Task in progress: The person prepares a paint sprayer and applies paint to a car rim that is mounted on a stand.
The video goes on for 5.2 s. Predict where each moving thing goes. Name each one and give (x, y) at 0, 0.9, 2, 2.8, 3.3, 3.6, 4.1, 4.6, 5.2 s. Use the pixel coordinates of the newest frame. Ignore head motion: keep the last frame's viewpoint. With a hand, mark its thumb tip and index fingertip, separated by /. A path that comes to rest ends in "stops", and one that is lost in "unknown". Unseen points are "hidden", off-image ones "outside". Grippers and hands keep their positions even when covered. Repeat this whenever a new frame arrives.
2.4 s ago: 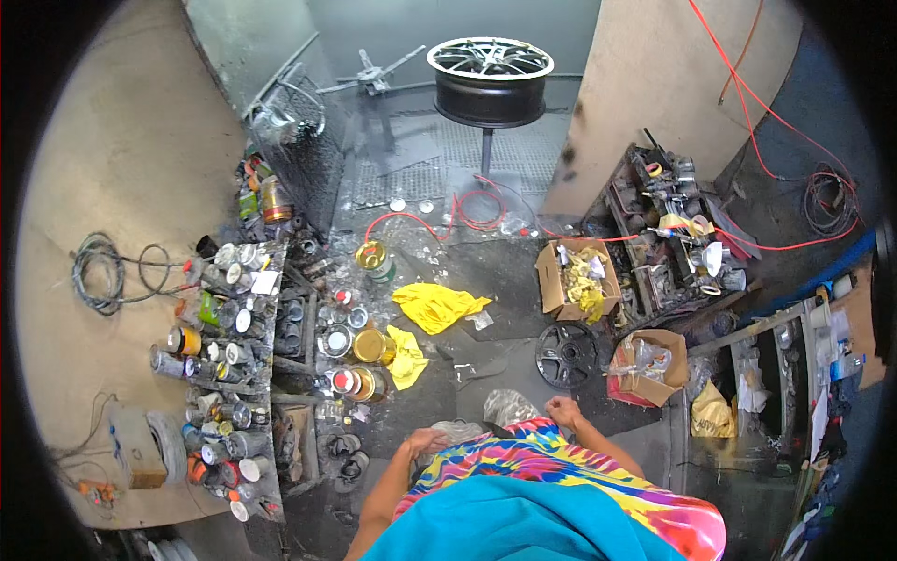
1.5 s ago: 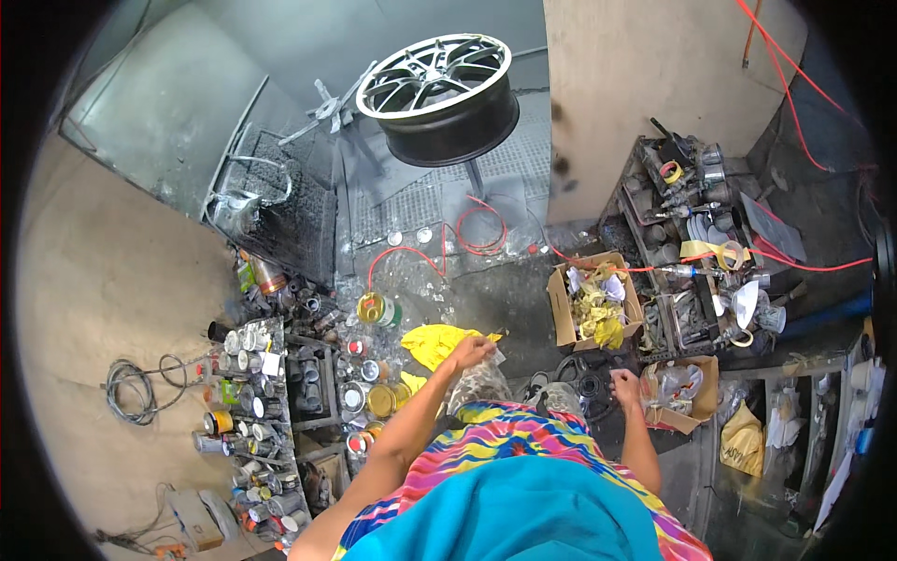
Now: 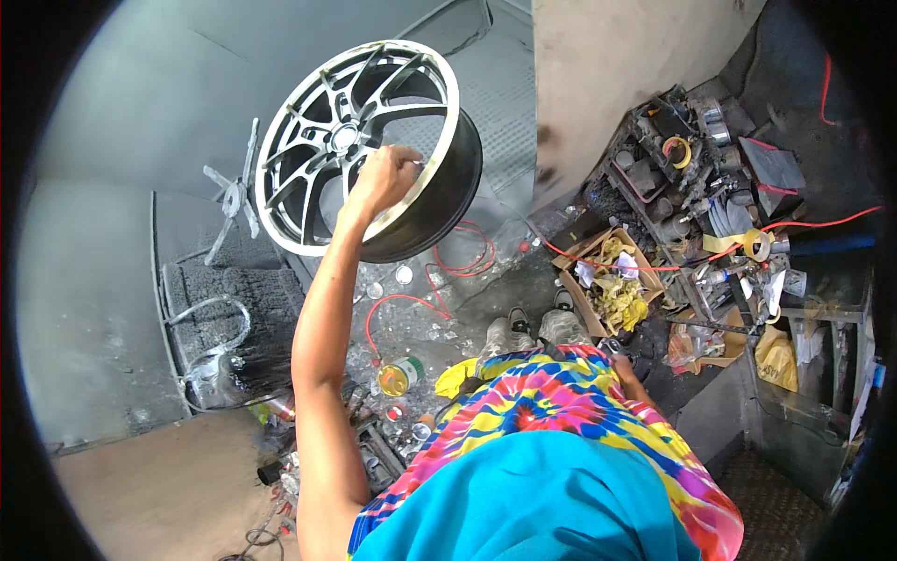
spray gun with shiny cup and blue knob: (704, 202) (704, 202) (704, 202) (734, 188) (739, 208) (711, 206) (654, 186) (575, 178) (578, 175)
left hand: (409, 165)/(419, 160) (414, 172)/(390, 173) (378, 185)/(362, 171) (466, 271)/(458, 272) (552, 259)/(548, 254) (626, 283)/(623, 257) (641, 267)/(630, 234) (583, 253)/(578, 244) (583, 253)/(579, 244)
right hand: (603, 358)/(606, 361) (611, 323)/(609, 328) (703, 195)/(707, 202) (714, 186)/(721, 186) (716, 214)/(730, 207) (683, 222)/(694, 211) (637, 217)/(647, 192) (701, 178)/(702, 179) (702, 174)/(700, 174)

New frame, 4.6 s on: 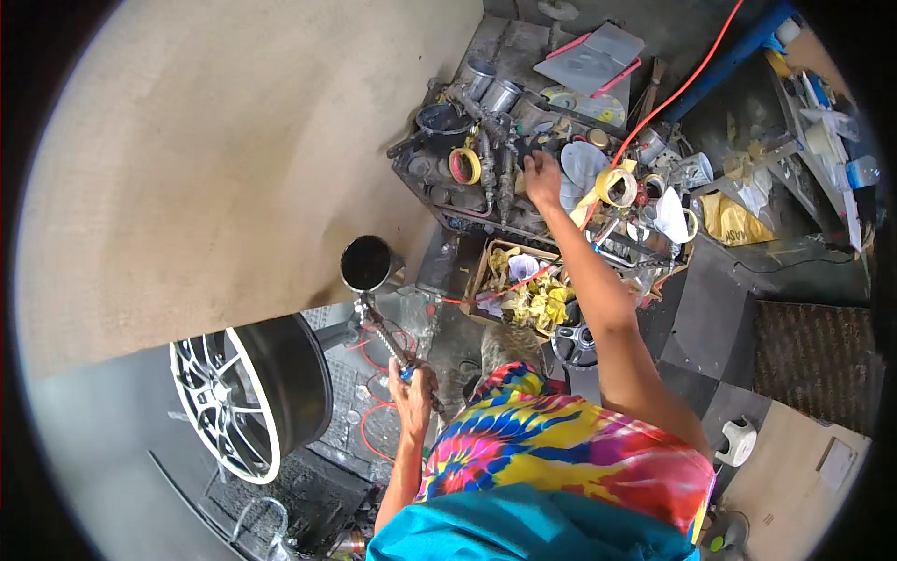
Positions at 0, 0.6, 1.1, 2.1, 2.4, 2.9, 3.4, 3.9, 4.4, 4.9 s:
spray gun with shiny cup and blue knob: (373, 306) (374, 302) (372, 308) (377, 310) (369, 330) (391, 316) (363, 375) (398, 453) (420, 475) (449, 462)
grimy spray gun with green knob: (530, 136) (546, 119) (537, 121) (568, 135) (537, 134) hidden hidden hidden hidden hidden
left hand: (421, 366)/(414, 359) (419, 369)/(412, 361) (415, 375)/(409, 367) (420, 380)/(413, 371) (421, 389)/(413, 380) (429, 401)/(415, 390) (427, 429)/(412, 424) (467, 484)/(449, 483) (487, 496)/(466, 497) (500, 494)/(481, 493)
right hand: (527, 156)/(531, 154) (536, 139)/(536, 139) (530, 164)/(539, 140) (542, 168)/(556, 157) (540, 154)/(546, 150) (542, 137)/(547, 127) (432, 307)/(427, 296) (424, 503)/(425, 487) (444, 526)/(440, 510) (467, 515)/(465, 503)

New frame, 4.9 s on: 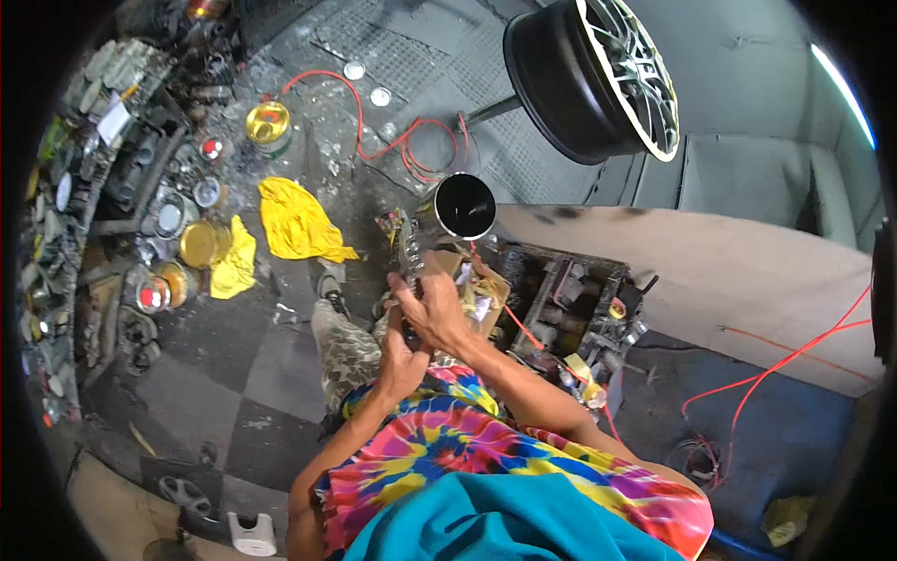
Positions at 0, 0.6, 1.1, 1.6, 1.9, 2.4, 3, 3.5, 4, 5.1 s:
spray gun with shiny cup and blue knob: (425, 241) (383, 260) (393, 240) (462, 196) (508, 205) (534, 233) (530, 224) (546, 213) (536, 176) (359, 238)
left hand: (433, 335)/(416, 300) (401, 334)/(375, 300) (408, 319)/(395, 312) (463, 289)/(451, 278) (493, 292)/(485, 279) (518, 308)/(512, 298) (513, 308)/(507, 297) (533, 299)/(523, 289) (518, 268)/(506, 257) (424, 312)/(404, 321)
right hand: (393, 282)/(406, 277) (357, 299)/(375, 284) (448, 289)/(444, 273) (525, 351)/(524, 351) (562, 375)/(560, 376) (569, 386)/(568, 388) (575, 362)/(574, 364) (572, 348)/(570, 350) (546, 358)/(542, 360) (543, 279)/(539, 289)

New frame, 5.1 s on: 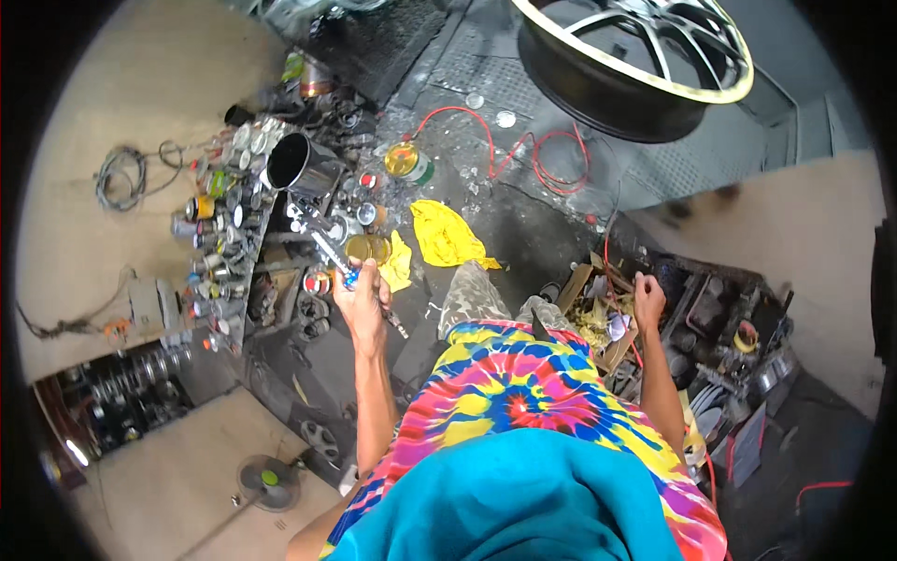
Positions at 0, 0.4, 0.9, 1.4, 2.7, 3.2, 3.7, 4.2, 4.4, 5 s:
spray gun with shiny cup and blue knob: (303, 210) (292, 246) (339, 156) (397, 104) (371, 136) (363, 110) (383, 106) (398, 99) (401, 101) (389, 108)
red air hose: (495, 173) (495, 173) (495, 173) (495, 173) (495, 123) (464, 132) (479, 150) (486, 153) stops
left hand: (370, 259)/(359, 264) (366, 278)/(357, 282) (392, 212)/(381, 209) (430, 148)/(424, 148) (408, 157)/(400, 161) (390, 123)/(398, 130) (409, 120)/(416, 128) (423, 117)/(425, 126) (425, 119)/(428, 128) (413, 120)/(417, 127)
right hand: (639, 274)/(639, 288) (574, 252)/(579, 254) (545, 250)/(550, 254) (521, 205)/(526, 205) (424, 147)/(420, 143) (442, 159)/(439, 148) (444, 165)/(446, 161) stops

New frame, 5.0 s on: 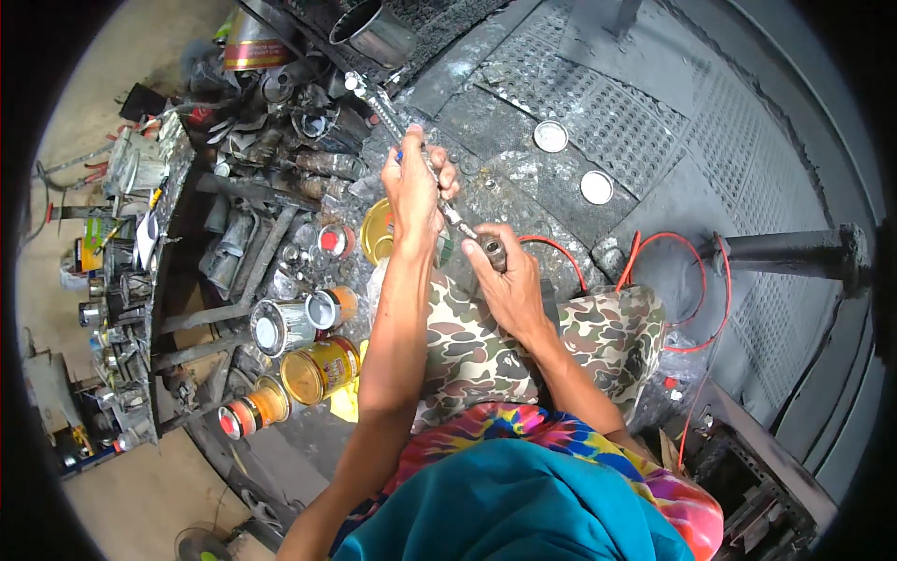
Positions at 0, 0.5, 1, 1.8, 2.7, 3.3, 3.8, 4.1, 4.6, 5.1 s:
spray gun with shiny cup and blue knob: (369, 88) (364, 91) (363, 91) (343, 92) (343, 98) (342, 94) (361, 89) (362, 85) (397, 77) (485, 72)
red air hose: (576, 266) (582, 272) (584, 277) (584, 272) (580, 275) (568, 274) (562, 266) (555, 278) (552, 284) (555, 290)
left hand: (414, 126)/(420, 145) (409, 130)/(417, 148) (409, 131)/(418, 150) (389, 132)/(399, 148) (392, 135)/(400, 151) (396, 137)/(403, 149) (409, 135)/(417, 155) (414, 134)/(422, 152) (442, 134)/(442, 155) (520, 158)/(509, 159)
right hand: (468, 248)/(478, 241) (461, 247)/(475, 246) (457, 250)/(471, 247) (493, 249)/(488, 244) (446, 249)/(462, 256) (451, 247)/(460, 238) (446, 246)/(454, 239) (450, 238)/(444, 247) (461, 254)/(469, 229) (456, 94)/(486, 90)

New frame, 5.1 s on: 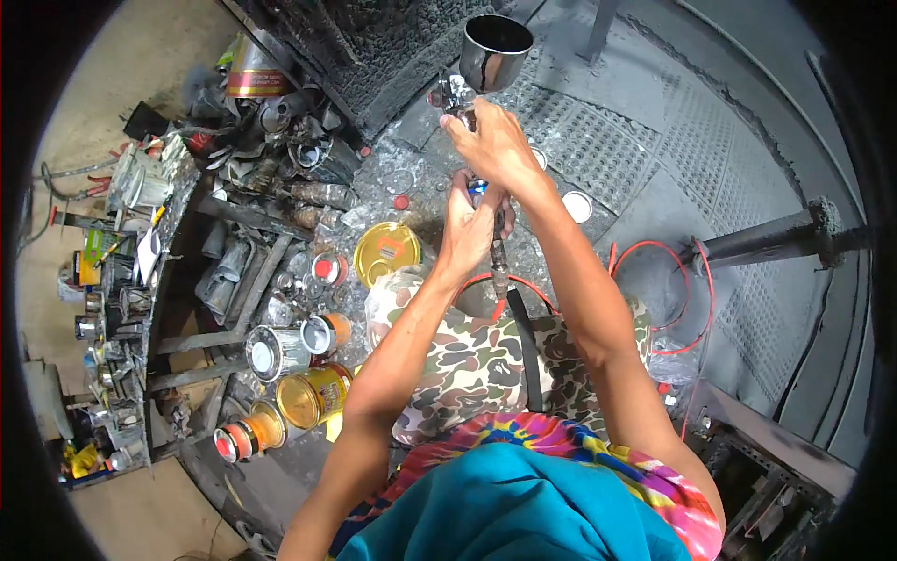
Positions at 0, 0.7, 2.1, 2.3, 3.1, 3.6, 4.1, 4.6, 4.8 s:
spray gun with shiny cup and blue knob: (468, 101) (529, 109) (520, 91) (544, 94) (669, 181) (670, 269) (672, 283) stops
red air hose: (540, 293) (547, 321) (577, 336) (592, 336) (614, 391) (583, 396) (578, 394) stops
left hand: (501, 176)/(491, 179) (551, 218)/(542, 172) (521, 100)/(514, 80) (536, 87)/(535, 75) (627, 280)/(628, 269) (647, 360)/(653, 360) stops
right hand: (444, 121)/(469, 118) (507, 125)/(515, 120) (512, 131)/(513, 103) (532, 122)/(526, 92) (644, 202)/(647, 185) (654, 284)/(661, 274) (654, 290)/(663, 286) (659, 289)/(664, 286) (661, 291)/(667, 287)

